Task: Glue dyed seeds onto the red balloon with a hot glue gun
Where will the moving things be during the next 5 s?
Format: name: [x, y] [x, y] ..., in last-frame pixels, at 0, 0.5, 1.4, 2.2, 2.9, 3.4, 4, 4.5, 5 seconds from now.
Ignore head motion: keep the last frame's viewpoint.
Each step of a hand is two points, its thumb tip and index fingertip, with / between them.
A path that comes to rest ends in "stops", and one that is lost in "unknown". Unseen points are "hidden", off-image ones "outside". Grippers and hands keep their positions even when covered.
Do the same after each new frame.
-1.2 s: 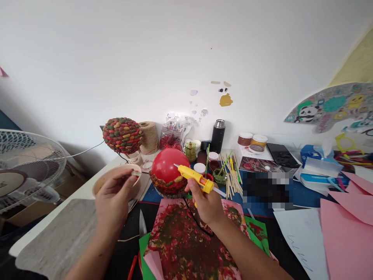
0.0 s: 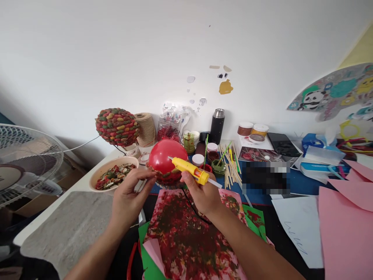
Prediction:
yellow hot glue gun: [191, 170] [190, 172] [187, 174] [191, 172] [187, 175] stops
left hand: [154, 178]/[156, 177] [159, 197]/[159, 198] [159, 199]/[159, 200] [161, 175]/[160, 174] [164, 171]/[162, 171] [164, 169]/[162, 174] [164, 168]/[163, 172] [167, 171]/[166, 172] [166, 171]/[165, 172]
right hand: [183, 171]/[181, 182] [181, 173]/[180, 183] [179, 174]/[180, 186] [182, 173]/[180, 182] [179, 175]/[182, 186] [177, 178]/[181, 191] [178, 176]/[181, 189] [177, 177]/[176, 184] [177, 177]/[181, 190]

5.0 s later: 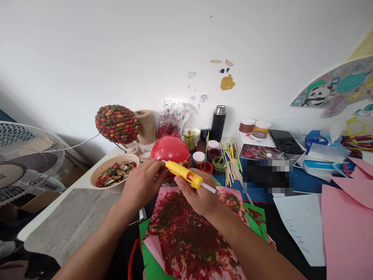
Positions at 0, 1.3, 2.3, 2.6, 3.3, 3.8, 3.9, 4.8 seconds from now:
left hand: [166, 168]/[165, 169] [164, 167]/[163, 173] [164, 175]/[168, 169] [162, 177]/[165, 174] [168, 196]/[168, 196] [173, 218]/[177, 224] [173, 218]/[177, 224] [173, 212]/[177, 217]
right hand: [177, 175]/[181, 188] [175, 175]/[179, 188] [181, 170]/[180, 179] [181, 170]/[180, 179] [178, 174]/[178, 183] [177, 174]/[179, 184] [178, 175]/[179, 184] [173, 185]/[168, 185]

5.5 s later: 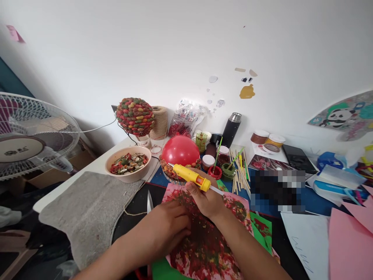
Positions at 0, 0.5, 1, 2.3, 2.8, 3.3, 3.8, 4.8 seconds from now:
yellow hot glue gun: [192, 177] [191, 176] [192, 177] [203, 174] [202, 176] [196, 179] [196, 179] [192, 182]
right hand: [187, 182]/[178, 171] [185, 181]/[177, 169] [185, 182]/[178, 172] [196, 176]/[190, 180] [193, 178]/[188, 180] [188, 182]/[186, 188] [189, 183]/[186, 188] [184, 185]/[186, 190]

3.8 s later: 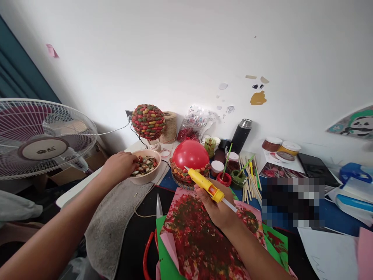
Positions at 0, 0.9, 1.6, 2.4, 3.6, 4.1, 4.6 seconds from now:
yellow hot glue gun: [206, 184] [202, 187] [208, 182] [211, 179] [206, 181] [202, 185] [206, 182]
small pale seed shell: hidden hidden hidden hidden [183, 184] [185, 192] [178, 189]
right hand: [199, 188]/[196, 193] [194, 190]/[195, 195] [199, 186]/[197, 189] [202, 179]/[200, 186] [197, 183]/[197, 193] [192, 185]/[194, 193] [197, 181]/[199, 192]

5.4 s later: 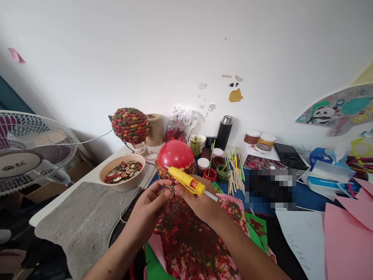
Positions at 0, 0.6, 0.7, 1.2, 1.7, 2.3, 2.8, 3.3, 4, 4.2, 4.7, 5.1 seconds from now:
small pale seed shell: [172, 191] [175, 190] [177, 186] [178, 186] [173, 189] [173, 189] [178, 191] [175, 190] [173, 192] [175, 192] [176, 190] [174, 188]
left hand: [172, 189]/[170, 187] [171, 192]/[168, 187] [170, 195]/[167, 190] [182, 212]/[175, 208] [178, 198]/[176, 205] [175, 192]/[173, 199] [174, 187]/[175, 196] [173, 192]/[178, 192] [174, 195]/[174, 201] [178, 194]/[176, 198] [180, 193]/[176, 196] [177, 192]/[172, 191]
right hand: [176, 184]/[175, 186] [179, 181]/[180, 188] [182, 178]/[183, 185] [182, 177]/[185, 187] [179, 180]/[181, 188] [176, 184]/[176, 189] [178, 180]/[178, 186] [178, 182]/[179, 190] [175, 186]/[177, 193] [177, 183]/[178, 191] [178, 181]/[179, 189] [177, 182]/[175, 188]

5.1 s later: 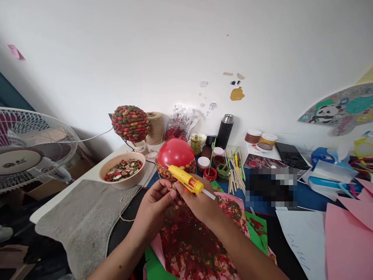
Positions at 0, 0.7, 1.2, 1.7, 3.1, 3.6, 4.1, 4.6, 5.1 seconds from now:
yellow hot glue gun: [186, 179] [203, 167] [204, 165] [203, 168] [190, 177] stops
small pale seed shell: [174, 187] [179, 170] [183, 184] [191, 193] [165, 164] [167, 166] stops
left hand: [177, 191]/[172, 190] [180, 172]/[181, 169] [183, 186]/[186, 181] [190, 196]/[194, 191] [165, 168]/[166, 161] [166, 170]/[168, 162] stops
right hand: [177, 181]/[175, 187] [200, 165]/[187, 178] [203, 162]/[188, 172] [202, 165]/[187, 173] [185, 178]/[179, 192] stops

